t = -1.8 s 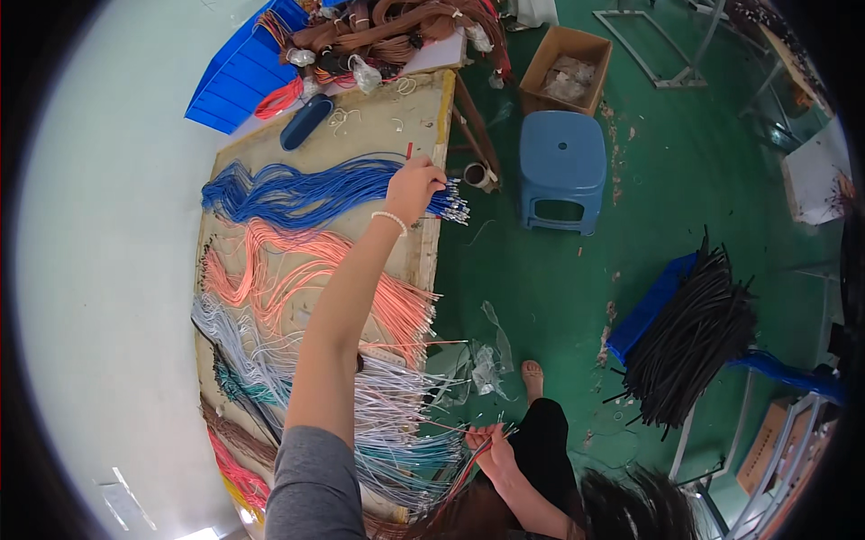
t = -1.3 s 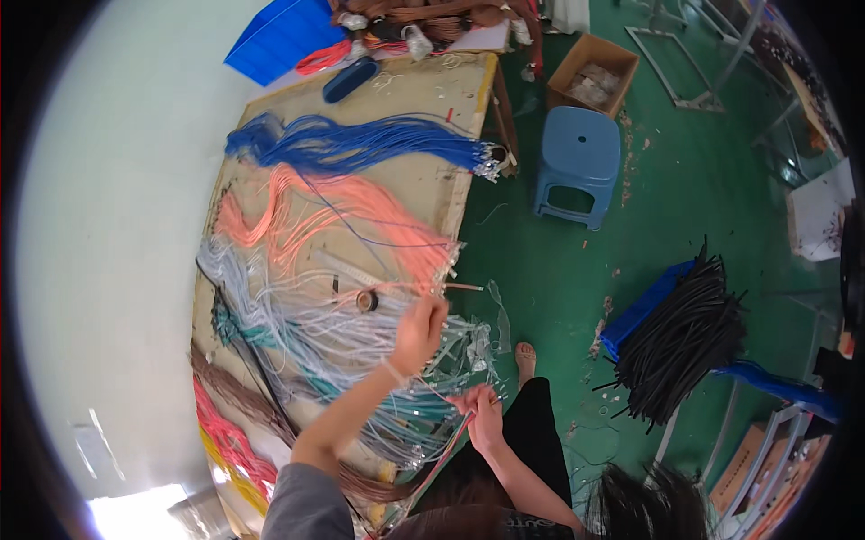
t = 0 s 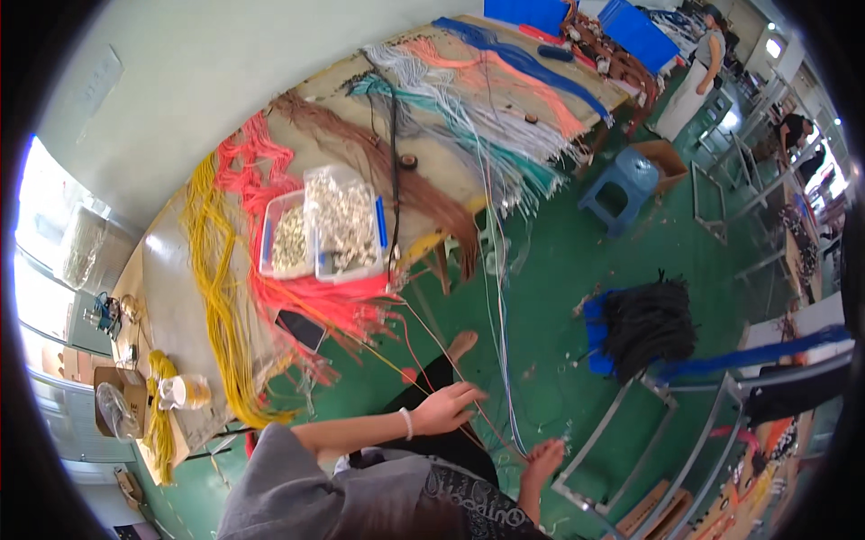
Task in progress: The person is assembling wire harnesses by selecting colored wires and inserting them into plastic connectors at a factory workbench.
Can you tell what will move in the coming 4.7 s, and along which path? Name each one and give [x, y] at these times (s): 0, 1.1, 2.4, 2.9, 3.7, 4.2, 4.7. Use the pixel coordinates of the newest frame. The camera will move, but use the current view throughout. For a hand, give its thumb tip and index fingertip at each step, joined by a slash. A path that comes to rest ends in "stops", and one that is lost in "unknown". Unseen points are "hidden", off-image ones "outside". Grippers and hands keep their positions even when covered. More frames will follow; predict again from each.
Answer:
bundle of multicolored wires: [514, 450] outside outside [390, 419] [363, 361] [463, 411] [497, 448]
left hand: [471, 414]/[482, 400] [455, 322]/[460, 304] [497, 534]/[531, 521] [380, 459]/[387, 450] [327, 394]/[340, 377] [457, 390]/[445, 405] [558, 360]/[554, 364]
right hand: [563, 436]/[549, 444] outside/[677, 533] outside [378, 419]/[369, 431] [356, 367]/[343, 377] [429, 427]/[426, 428] [502, 466]/[485, 463]

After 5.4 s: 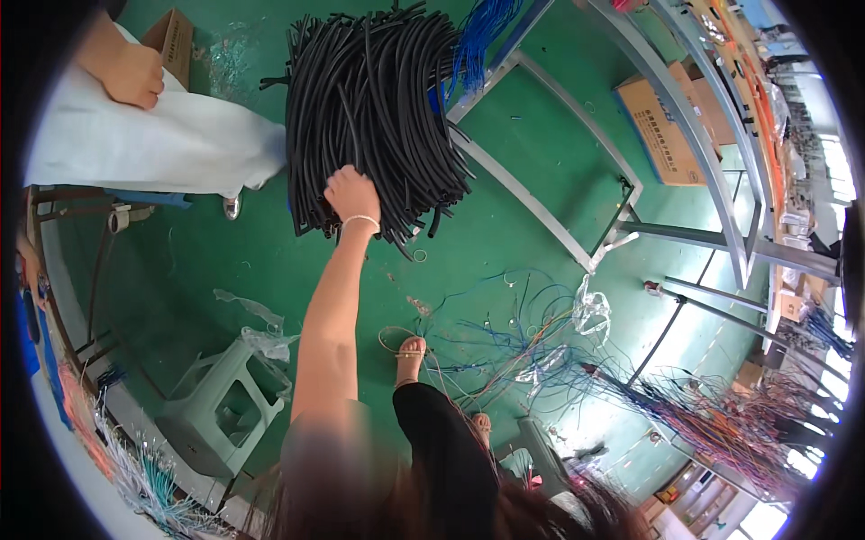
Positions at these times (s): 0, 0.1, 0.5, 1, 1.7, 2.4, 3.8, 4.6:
bundle of multicolored wires: [489, 389] [476, 390] [541, 459] outside outside hidden outside outside
black sleeve tube: [351, 135] [319, 147] [449, 430] outside outside outside outside outside
left hand: [358, 179]/[344, 176] [358, 183]/[351, 182] [479, 466]/[471, 464] outside outside outside outside outside
right hand: [524, 473]/[524, 481] [523, 477]/[524, 485] [546, 488]/[541, 495] outside outside unknown

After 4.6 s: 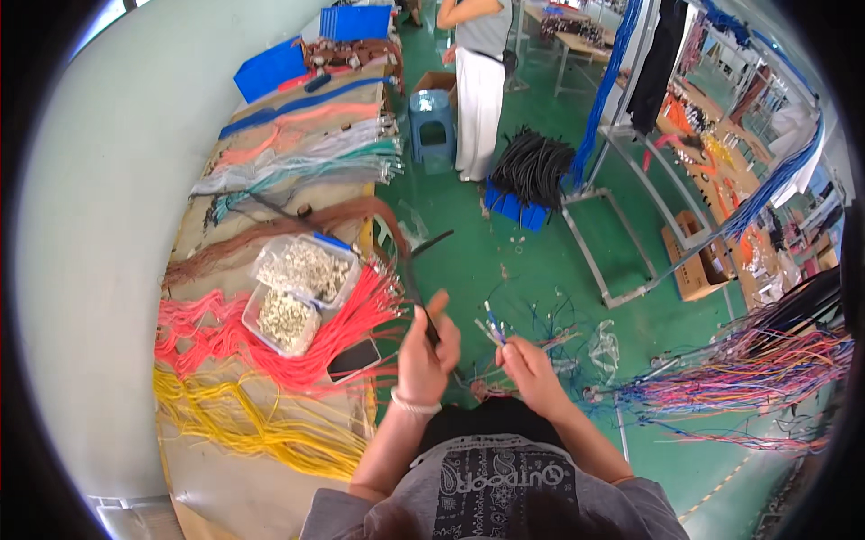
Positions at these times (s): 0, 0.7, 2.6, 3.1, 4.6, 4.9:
bundle of multicolored wires: [497, 337] [491, 360] [487, 357] [493, 351] [480, 357] [485, 359]
left hand: [430, 310]/[450, 299] [412, 266]/[428, 260] [405, 279]/[424, 274] [407, 282]/[428, 273] [442, 303]/[450, 281] [448, 305]/[451, 281]
right hand: [505, 351]/[499, 361] [506, 365]/[498, 390] [499, 368]/[484, 348] [504, 362]/[487, 356] [487, 359]/[474, 367] [479, 363]/[483, 355]

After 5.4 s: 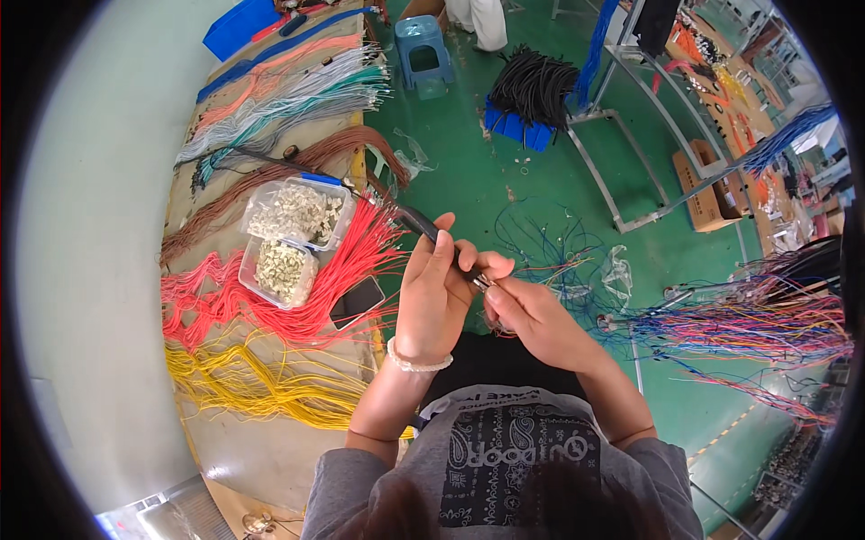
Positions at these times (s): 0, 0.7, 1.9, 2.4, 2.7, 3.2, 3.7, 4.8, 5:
bundle of multicolored wires: [487, 285] [485, 275] [486, 283] [487, 282] [481, 284] [489, 293] [520, 297] [520, 323] [514, 322]
black sleeve tube: [422, 225] [417, 224] [399, 228] [402, 231] [400, 232] [398, 206] [386, 238] [400, 228] [402, 230]
left hand: [439, 233]/[462, 219] [433, 225]/[451, 213] [442, 238]/[432, 211] [447, 246]/[433, 210] [438, 245]/[428, 212] [473, 247]/[440, 201] [474, 251]/[423, 211] [455, 253]/[453, 220] [462, 253]/[461, 223]
right hand: [495, 292]/[495, 311] [491, 284]/[491, 303] [486, 296]/[498, 299] [498, 292]/[498, 298] [493, 290]/[491, 294] [491, 282]/[488, 305] [492, 281]/[491, 274] [500, 271]/[493, 264] [500, 267]/[493, 261]

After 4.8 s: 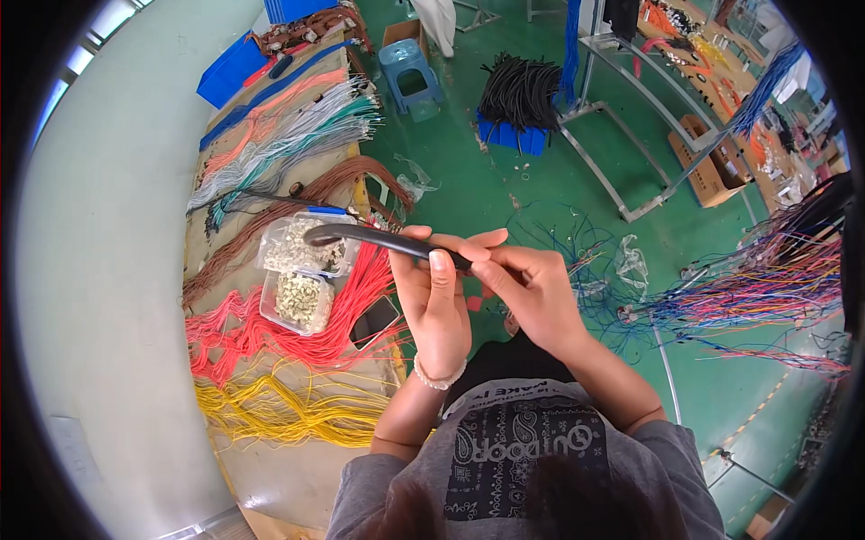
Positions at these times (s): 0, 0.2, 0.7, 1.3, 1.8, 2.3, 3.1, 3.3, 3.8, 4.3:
bundle of multicolored wires: [508, 313] [505, 314] [497, 308] [499, 310] [491, 298] [491, 278] [451, 284] [447, 275] [478, 258] [535, 248]
black sleeve tube: [383, 239] [387, 241] [384, 249] [382, 263] [375, 249] [381, 244] [329, 274] [321, 274] [350, 230] [418, 191]
left hand: [434, 254]/[429, 226] [442, 254]/[439, 228] [462, 265]/[456, 247] [456, 264]/[447, 256] [437, 251]/[433, 243] [446, 248]/[443, 240] [389, 269]/[389, 258] [385, 264]/[384, 253] [423, 232]/[419, 223] [498, 207]/[495, 199]
right hand: [482, 267]/[476, 262] [482, 263]/[477, 260] [489, 284]/[478, 280] [478, 307]/[495, 282] [500, 314]/[495, 307] [502, 283]/[501, 290] [461, 292]/[458, 291] [461, 293]/[462, 295] [487, 270]/[488, 279] [552, 259]/[546, 260]

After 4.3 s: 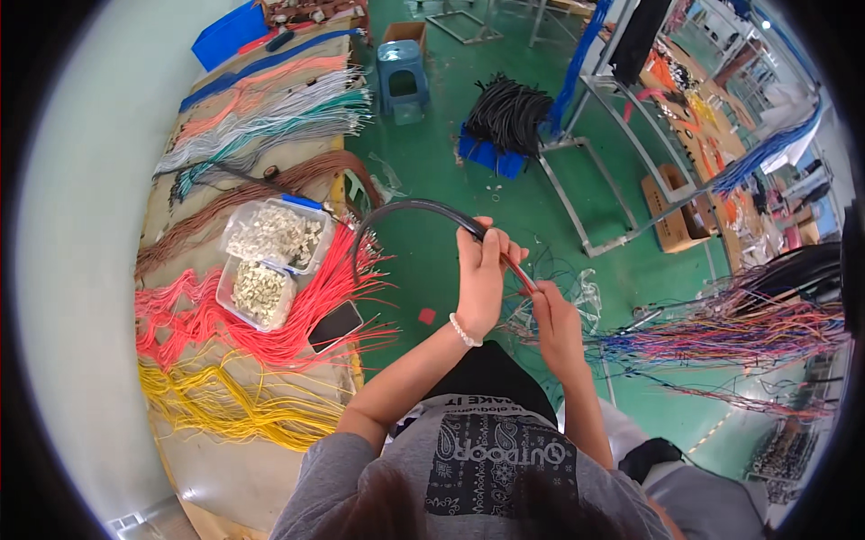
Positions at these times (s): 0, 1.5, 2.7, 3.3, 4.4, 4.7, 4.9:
bundle of multicolored wires: [524, 279] [524, 292] [521, 277] [537, 302] [447, 343] [444, 342] [459, 358]
black sleeve tube: [419, 204] [449, 229] [435, 251] [457, 258] [436, 357] [433, 330] [455, 310]
left hand: [497, 235]/[495, 226] [501, 244]/[502, 235] [494, 253]/[496, 250] [518, 277]/[517, 276] [470, 374]/[470, 377] [467, 349]/[465, 348] [491, 356]/[485, 355]
right hand: [540, 293]/[533, 292] [524, 278]/[520, 282] [528, 285]/[522, 282] [534, 292]/[529, 296] [409, 205]/[414, 200] [519, 264]/[525, 261] [500, 279]/[480, 291]

